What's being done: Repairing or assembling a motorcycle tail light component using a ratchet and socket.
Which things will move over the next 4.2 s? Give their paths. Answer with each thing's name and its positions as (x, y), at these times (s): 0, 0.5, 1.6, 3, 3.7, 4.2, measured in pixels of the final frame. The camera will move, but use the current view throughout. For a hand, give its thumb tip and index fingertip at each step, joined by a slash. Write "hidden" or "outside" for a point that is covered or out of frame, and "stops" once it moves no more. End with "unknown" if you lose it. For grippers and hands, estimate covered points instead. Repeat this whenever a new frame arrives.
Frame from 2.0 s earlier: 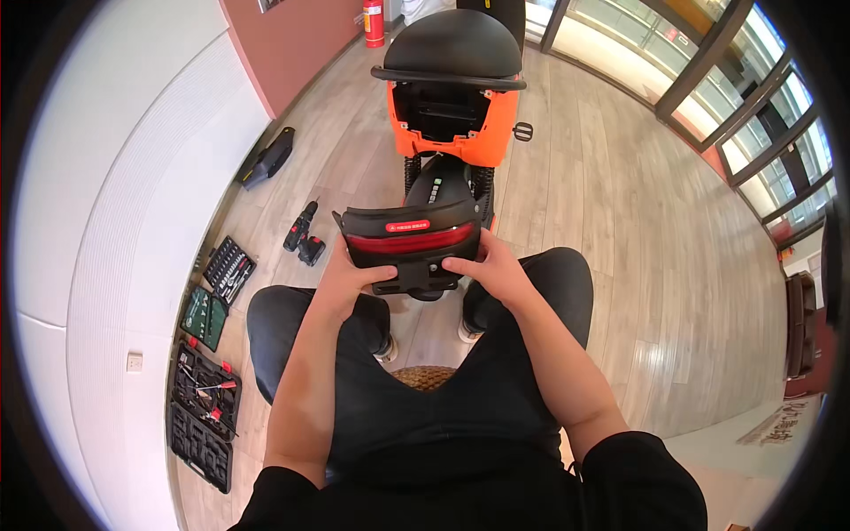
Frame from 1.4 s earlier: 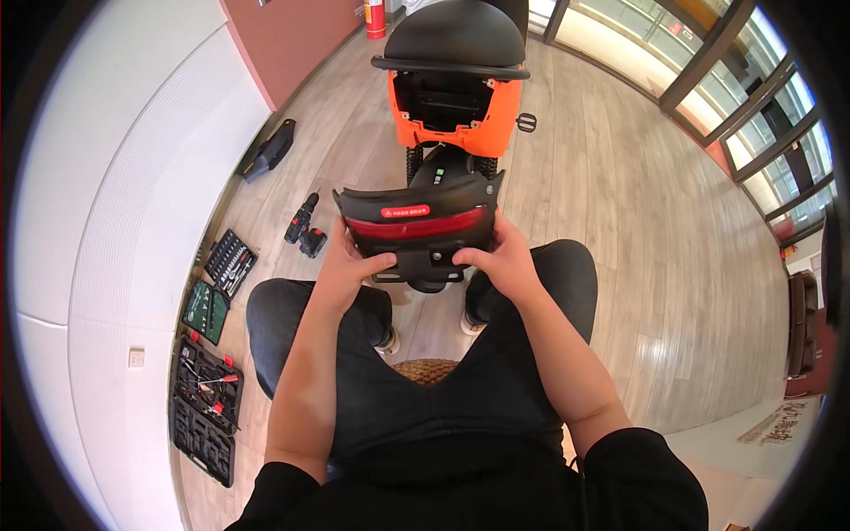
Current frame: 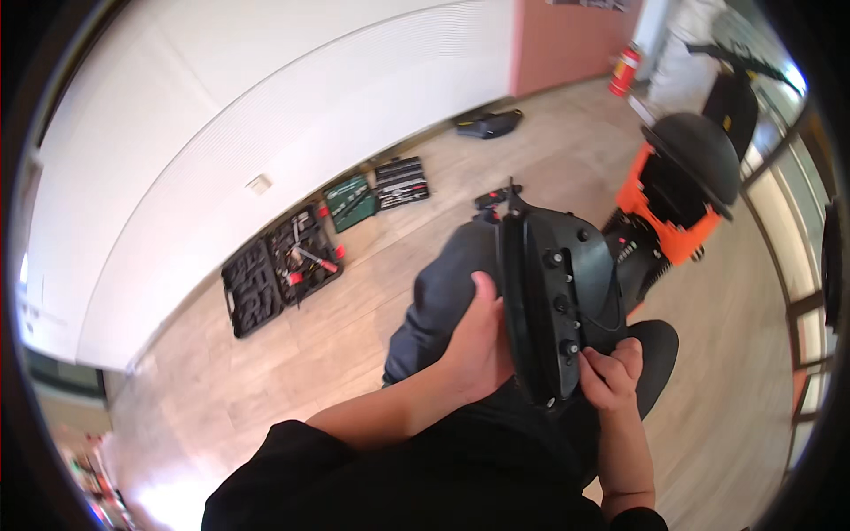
black tail light assembly with red lens: (558, 299) (433, 176) (338, 242) (351, 250) (355, 254) (357, 245)
left hand: (489, 271)/(555, 288) (407, 167)/(429, 164) (323, 241)/(336, 239) (339, 251)/(349, 251) (344, 255)/(354, 255) (345, 246)/(356, 247)
right hand: (580, 355)/(574, 360) (537, 283)/(539, 276) (524, 354)/(528, 355) (418, 200)/(412, 199) (402, 211)/(402, 209) (406, 211)/(404, 205)

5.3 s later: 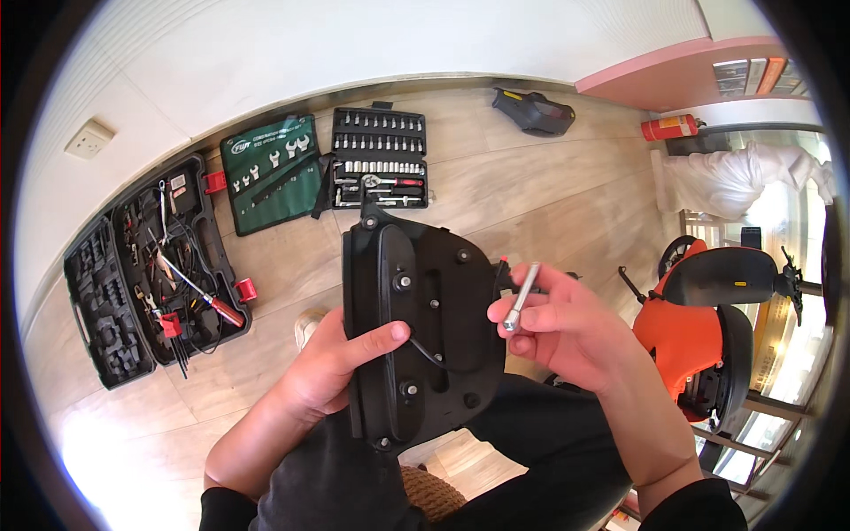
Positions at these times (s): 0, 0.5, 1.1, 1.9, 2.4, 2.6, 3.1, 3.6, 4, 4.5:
black tail light assembly with red lens: (421, 328) (414, 334) (417, 339) (419, 352) (425, 377) (426, 376) (424, 373) (423, 368) stops
chrome socket extension bar: (523, 296) (462, 310) (445, 317) (453, 311) (461, 313) (459, 309) (458, 317) (451, 312) stops
left hand: (408, 322)/(416, 298) (408, 335)/(412, 307) (415, 351)/(414, 314) (390, 324)/(407, 305) (391, 313)/(421, 326) (388, 311)/(420, 317) (391, 310)/(418, 321) (387, 311)/(415, 318) (381, 316)/(414, 321) (379, 317)/(407, 320)
right hand: (526, 307)/(513, 280) (463, 318)/(460, 303) (468, 327)/(467, 315) (469, 315)/(461, 299) (452, 276)/(438, 264) (459, 270)/(435, 264) (452, 292)/(451, 293) (460, 285)/(429, 279) (442, 310)/(422, 296) (446, 303)/(430, 303)

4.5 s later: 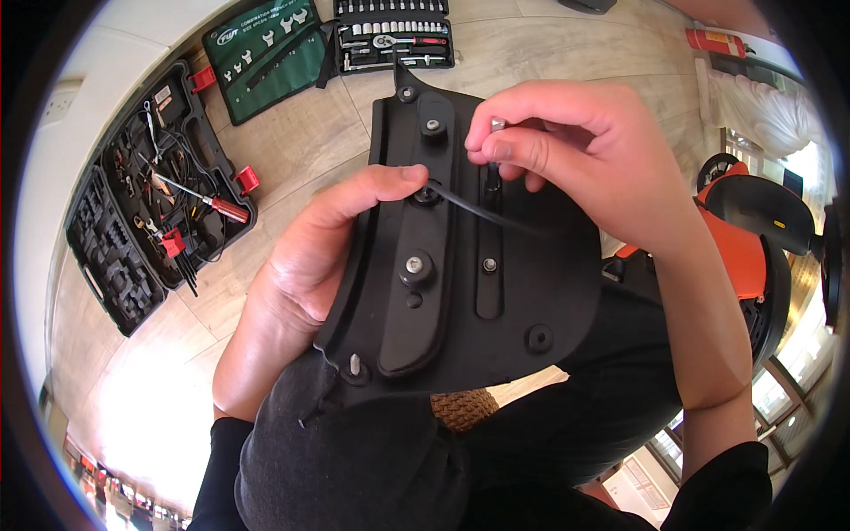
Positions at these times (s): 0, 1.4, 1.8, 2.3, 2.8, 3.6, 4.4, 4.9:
black tail light assembly with red lens: (458, 239) (648, 319) (638, 325) (643, 318) (643, 326) (642, 330) (637, 338) (629, 326)
chrome socket extension bar: (495, 154) hidden (707, 306) hidden hidden (709, 296) (686, 287) (690, 271)
left hand: (399, 167)/(438, 174) (672, 305)/(648, 251) (662, 308)/(639, 262) (672, 297)/(645, 251) (669, 308)/(643, 261) (666, 310)/(643, 268) (664, 285)/(647, 291) (641, 268)/(633, 284)
right hand: (498, 142)/(474, 141) (704, 321)/(723, 324) (702, 303)/(715, 301) (709, 295)/(727, 292) (703, 307)/(716, 296) (699, 305)/(711, 295) (709, 266)/(699, 249) (713, 252)/(705, 216)

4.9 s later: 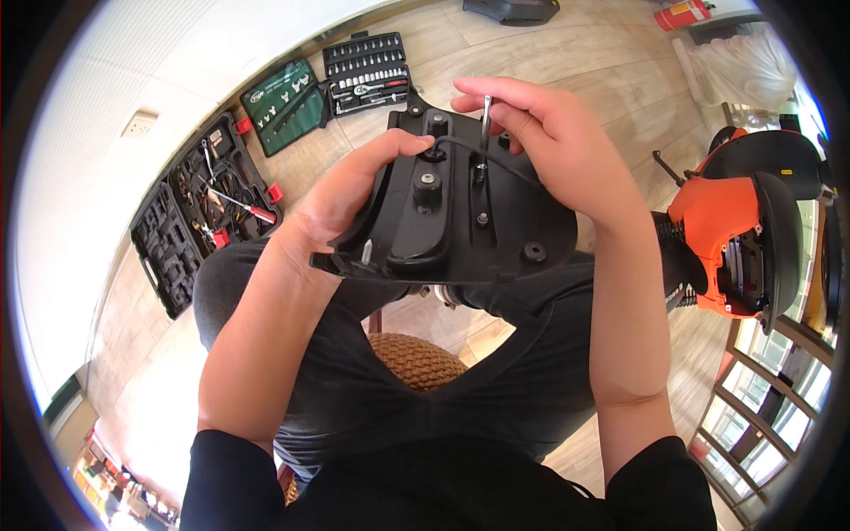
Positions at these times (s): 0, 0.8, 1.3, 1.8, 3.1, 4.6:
black tail light assembly with red lens: (458, 202) (462, 210) (464, 214) (453, 202) (459, 210) (501, 215)
chrome socket extension bar: (485, 135) (490, 148) (490, 161) (484, 136) (484, 146) hidden
left hand: (415, 142)/(443, 165) (424, 149)/(450, 170) (426, 151)/(452, 174) (421, 137)/(444, 163) (425, 141)/(448, 171) (477, 173)/(500, 194)
right hand: (485, 108)/(467, 91) (475, 134)/(472, 118) (492, 128)/(485, 127) (475, 133)/(461, 110) (475, 139)/(491, 134) (527, 156)/(523, 144)

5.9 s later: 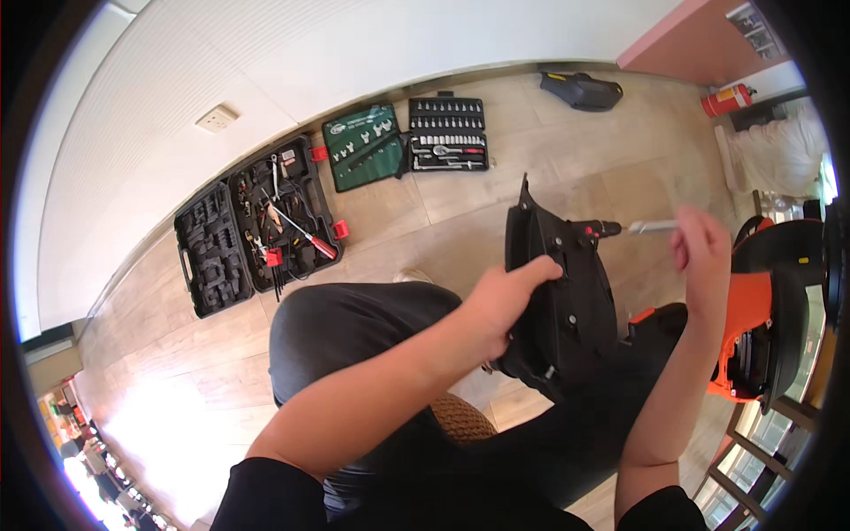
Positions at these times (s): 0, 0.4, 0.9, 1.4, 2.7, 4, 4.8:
black tail light assembly with red lens: (560, 295) (477, 299) (443, 282) (440, 277) (530, 289) (534, 314) (526, 310)
chrome socket extension bar: (655, 227) (486, 160) hidden hidden (624, 231) (586, 237) (574, 227)
left hand: (560, 266)/(563, 279) (479, 299)/(481, 290) (442, 250)/(445, 247) (422, 249)/(428, 244) (507, 265)/(517, 254) (512, 264)/(538, 285) (503, 250)/(525, 271)
right hand: (672, 206)/(671, 241) (497, 167)/(500, 170) (432, 174)/(431, 163) (422, 176)/(422, 171) (656, 198)/(639, 191) (600, 201)/(581, 186) (602, 201)/(570, 158)

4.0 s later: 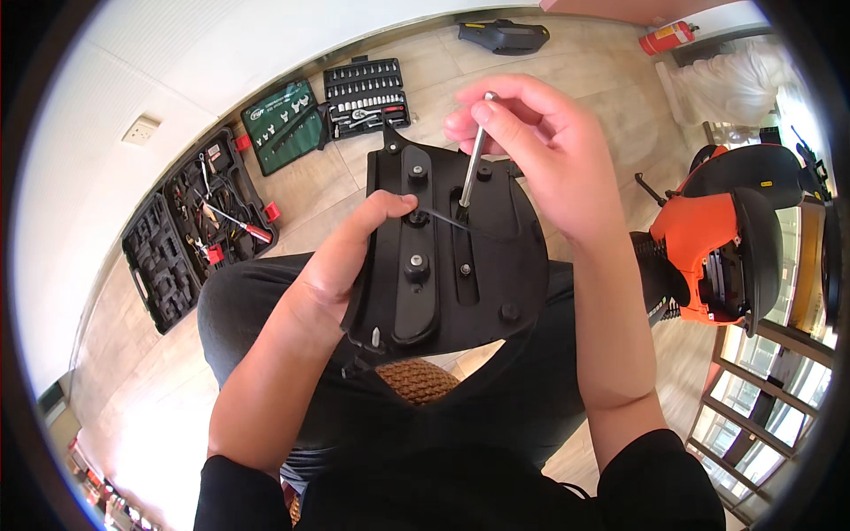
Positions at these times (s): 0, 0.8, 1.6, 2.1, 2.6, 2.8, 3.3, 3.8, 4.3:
black tail light assembly with red lens: (445, 250) (432, 245) (435, 247) (436, 246) (442, 251) (441, 251) (444, 255) (467, 253) (469, 254)
chrome socket extension bar: (477, 150) (457, 140) (459, 157) (465, 150) (469, 155) (467, 161) (464, 163) (492, 170) (511, 193)
left hand: (406, 198)/(446, 217) (391, 184)/(426, 204) (402, 195)/(428, 215) (402, 193)/(429, 212) (410, 197)/(437, 216) (411, 199)/(437, 218) (417, 203)/(442, 220) (437, 210)/(462, 228) (449, 222)/(470, 238)
right hand: (484, 108)/(461, 98) (482, 105)/(440, 71) (459, 125)/(457, 117) (467, 126)/(444, 82) (458, 150)/(450, 110) (453, 154)/(438, 105) (456, 164)/(452, 79) (481, 180)/(472, 124) (501, 197)/(516, 180)

